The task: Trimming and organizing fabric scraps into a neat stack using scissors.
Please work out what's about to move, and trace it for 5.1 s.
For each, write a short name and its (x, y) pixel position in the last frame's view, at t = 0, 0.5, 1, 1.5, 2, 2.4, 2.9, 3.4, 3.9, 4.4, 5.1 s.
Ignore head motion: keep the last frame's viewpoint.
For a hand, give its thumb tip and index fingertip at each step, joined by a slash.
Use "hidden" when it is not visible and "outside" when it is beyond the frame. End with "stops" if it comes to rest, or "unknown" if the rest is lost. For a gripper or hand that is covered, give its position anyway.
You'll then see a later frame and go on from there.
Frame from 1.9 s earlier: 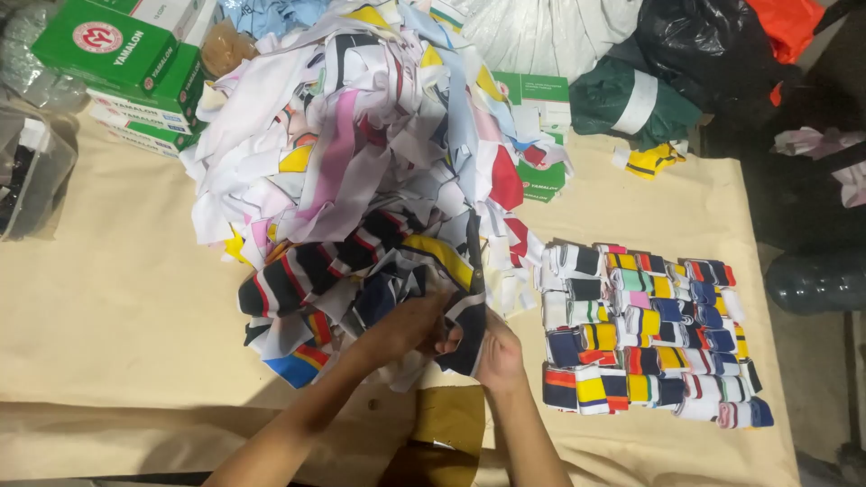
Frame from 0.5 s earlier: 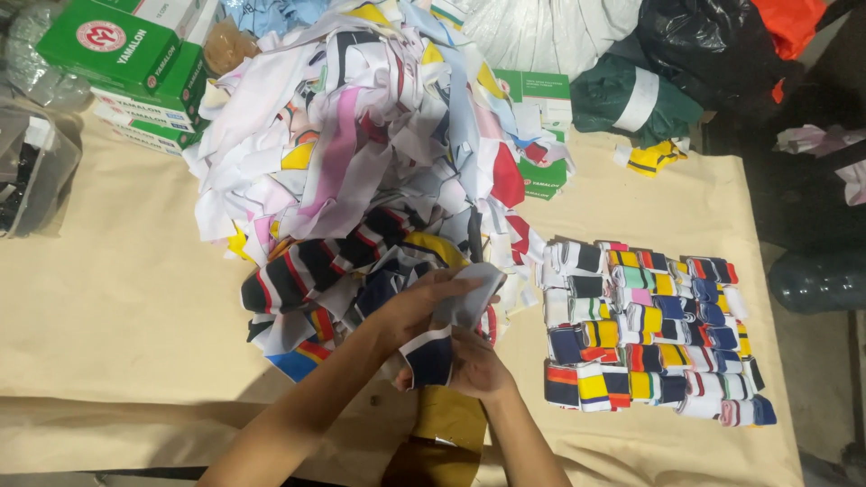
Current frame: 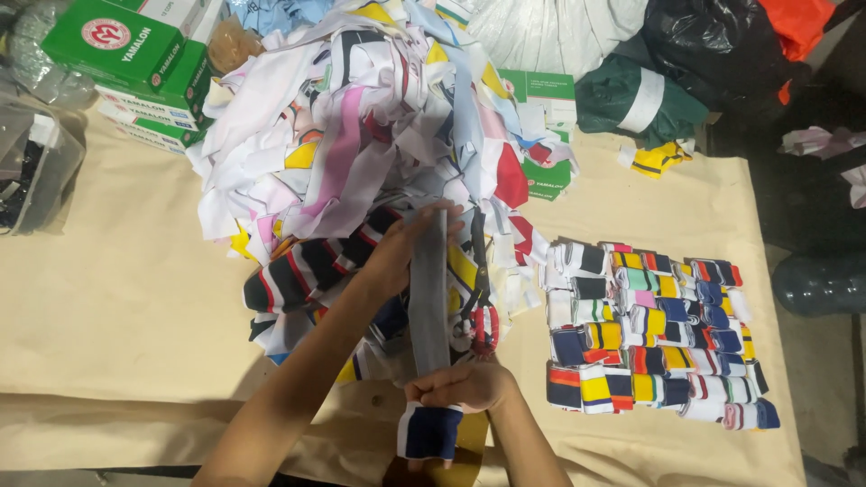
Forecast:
navy fabric strip with white edging: (430, 345) (454, 328) (447, 327) (448, 325) (447, 326) (444, 327) (450, 326) (445, 329) stops
left hand: (434, 215)/(451, 212) (442, 254)/(435, 226) (443, 273)/(449, 267) (436, 274)/(454, 280) (434, 267)/(450, 271) (432, 273)/(444, 260) (442, 277)/(446, 268) (441, 282)/(450, 270) (434, 281)/(445, 270) (442, 286)/(448, 263) (439, 277)/(450, 275)
right hand: (422, 404)/(426, 409) (472, 315)/(452, 296) (459, 293)/(451, 281) (462, 289)/(456, 284) (453, 286)/(453, 290) (450, 292)/(453, 297) (460, 296)/(469, 297) (467, 296)/(469, 302) (461, 293)/(470, 306) (448, 299)/(453, 304) (451, 297)/(461, 307)

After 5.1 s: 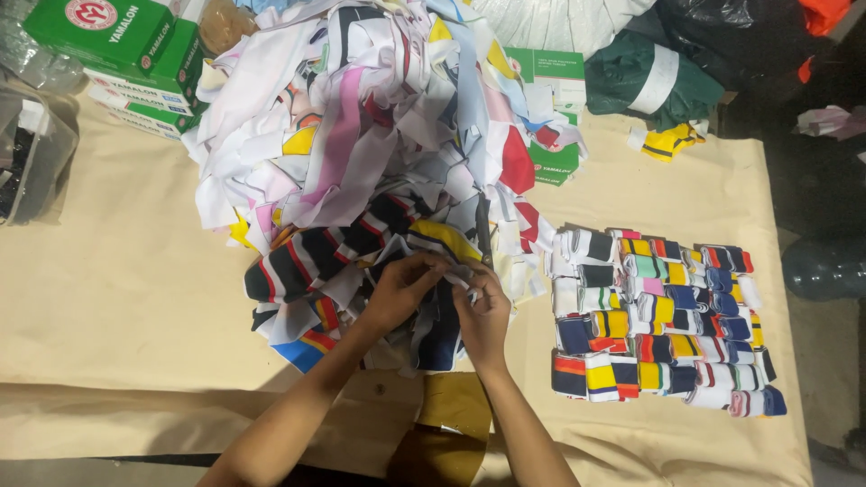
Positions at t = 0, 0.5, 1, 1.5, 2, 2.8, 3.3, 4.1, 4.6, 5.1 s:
navy fabric strip with white edging: (442, 318) (446, 316) (444, 320) (446, 319) (448, 317) (445, 257) (439, 249) (447, 285) (454, 285) (457, 284)
left hand: (442, 263)/(453, 262) (451, 273)/(457, 263) (449, 270)/(448, 263) (447, 279)/(441, 273) (443, 277)/(444, 255) (439, 190)/(448, 199) (417, 194)/(421, 201) (445, 261)/(457, 273) (462, 295)/(468, 270) (454, 275)/(460, 284)
right hand: (454, 284)/(464, 294) (471, 280)/(473, 291) (460, 278)/(467, 289) (467, 284)/(475, 292) (467, 283)/(473, 276) (438, 285)/(440, 302) (460, 295)/(459, 286) (451, 278)/(453, 305) (464, 281)/(460, 305) (468, 280)/(468, 288)

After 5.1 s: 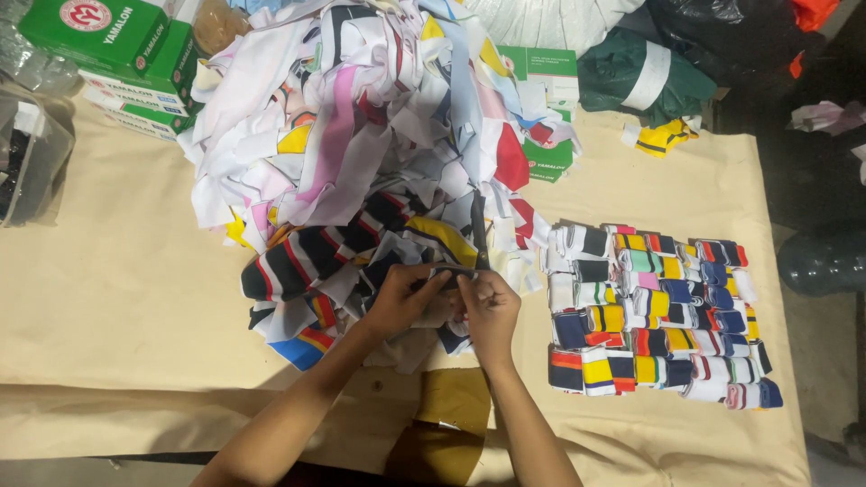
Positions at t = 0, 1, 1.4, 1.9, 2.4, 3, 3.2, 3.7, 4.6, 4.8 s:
navy fabric strip with white edging: (451, 281) (468, 295) (450, 277) (445, 274) (443, 270) (450, 268) (451, 270) (497, 275) (739, 325) (755, 340)
left hand: (447, 273)/(453, 282) (464, 301)/(466, 308) (437, 265)/(448, 271) (430, 254)/(448, 265) (433, 249)/(448, 259) (448, 270)/(457, 253) (447, 271)/(452, 257) (481, 269)/(474, 284) (661, 339)/(673, 328) (681, 360)/(707, 338)
right hand: (462, 277)/(462, 286) (491, 274)/(491, 268) (468, 278)/(474, 272) (461, 287)/(464, 283) (462, 289)/(460, 284) (463, 278)/(476, 259) (466, 275)/(470, 277) (497, 266)/(500, 261) (729, 324)/(731, 320) (721, 333)/(722, 327)

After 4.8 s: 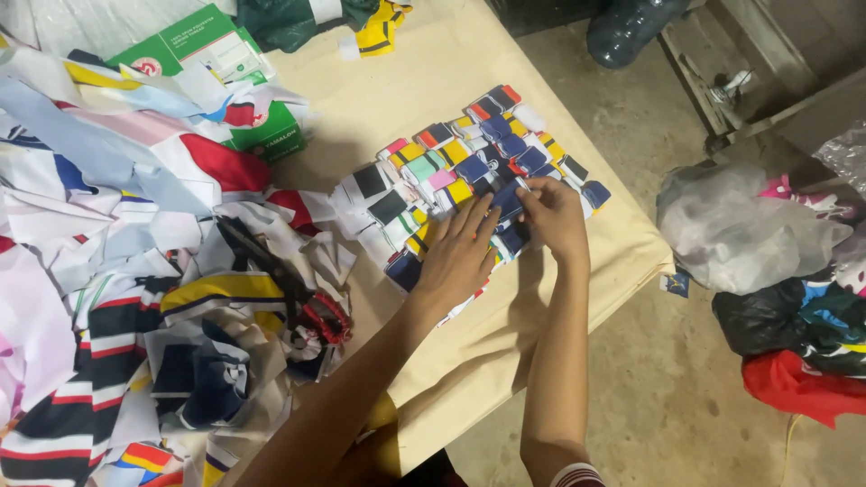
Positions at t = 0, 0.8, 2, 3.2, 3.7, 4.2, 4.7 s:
navy fabric strip with white edging: (509, 199) (509, 224) (476, 213) stops
yellow, navy and white striped fabric strip: (221, 292) (221, 292) (262, 266) (290, 233) (224, 206) (221, 206) (216, 203)
left hand: (492, 246)/(499, 211) (505, 252)/(506, 221) (245, 288)/(211, 253) (303, 328)/(284, 289) (317, 337)/(333, 340) (324, 345)/(344, 338) (176, 258)/(226, 230)
right hand: (519, 194)/(519, 187) (510, 206)/(509, 202) (254, 268)/(263, 232) (296, 192)/(307, 229) (214, 180)/(235, 210) (185, 194)/(187, 201) (151, 196)/(141, 216)

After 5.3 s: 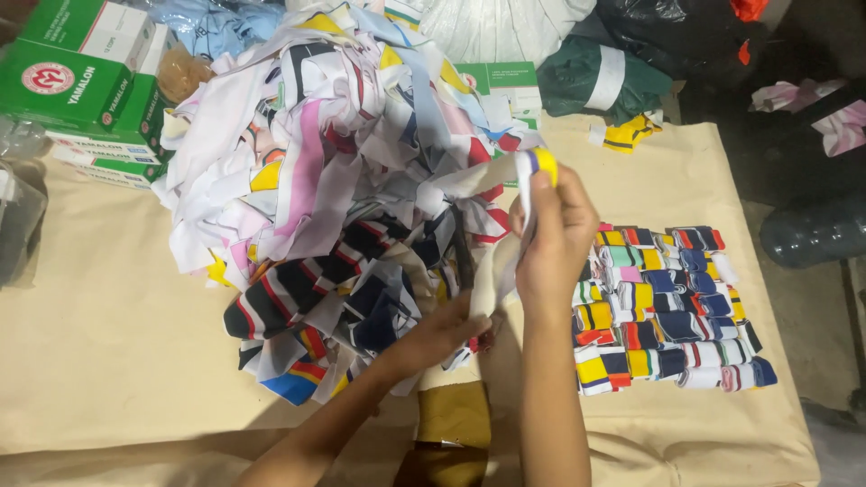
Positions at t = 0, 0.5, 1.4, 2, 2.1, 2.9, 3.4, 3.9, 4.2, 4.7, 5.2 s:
yellow, navy and white striped fabric strip: (521, 196) (450, 268) (432, 276) (473, 287) (493, 270) (436, 242) (442, 278) (494, 286) (477, 299) (448, 259) (435, 255)
left hand: (487, 326)/(500, 306) (440, 242)/(447, 264) (424, 291)/(424, 250) (479, 289)/(501, 272) (485, 291)/(508, 273) (415, 164)/(428, 137) (430, 214)/(411, 183) (486, 363)/(455, 342) (447, 287)/(474, 326) (437, 211)/(424, 228) (431, 207)/(416, 253)
right hand: (538, 173)/(522, 166) (447, 273)/(462, 246) (441, 285)/(445, 262) (453, 300)/(457, 309) (453, 302)/(457, 309) (426, 319)/(427, 322) (455, 322)/(454, 309) (512, 275)/(483, 258) (473, 304)/(455, 293) (432, 293)/(433, 289) (430, 296)/(431, 301)

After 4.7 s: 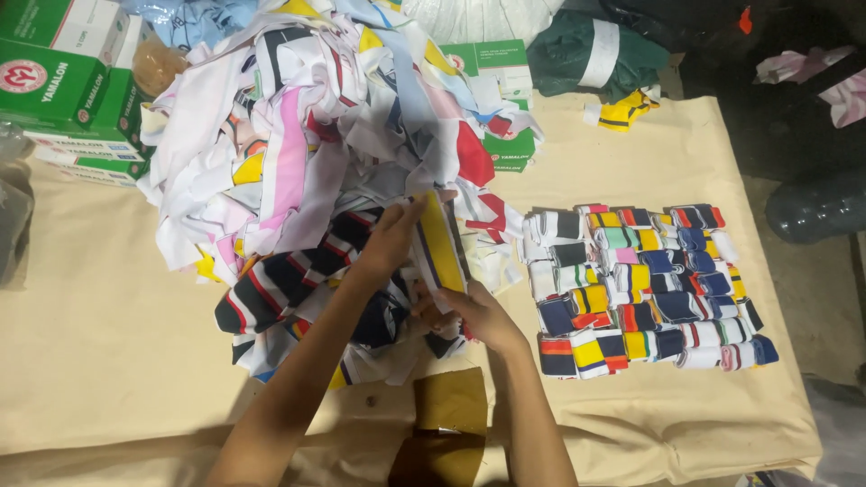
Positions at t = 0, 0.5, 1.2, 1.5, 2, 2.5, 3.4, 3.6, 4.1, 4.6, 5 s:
yellow, navy and white striped fabric strip: (440, 245) (426, 240) (417, 249) (430, 265) (448, 248) (424, 227) (396, 257) (395, 259) (405, 287) (436, 315) (429, 278)
left hand: (426, 196)/(416, 214) (419, 191)/(406, 239) (407, 203)/(410, 242) (421, 265)/(419, 288) (441, 254)/(459, 268) (418, 173)/(396, 172) (385, 187)/(376, 177) (385, 187)/(383, 173) (380, 196)/(397, 202) (417, 242)/(410, 212) (411, 246)/(416, 237)
right hand: (423, 279)/(426, 275) (423, 282)/(425, 287) (427, 283)/(440, 265) (408, 284)/(422, 257) (420, 286)/(419, 281) (453, 269)/(441, 295) (407, 338)/(427, 363) (394, 336)/(417, 352) (401, 384)/(428, 375) (469, 393)/(453, 355) (444, 315)/(447, 323)

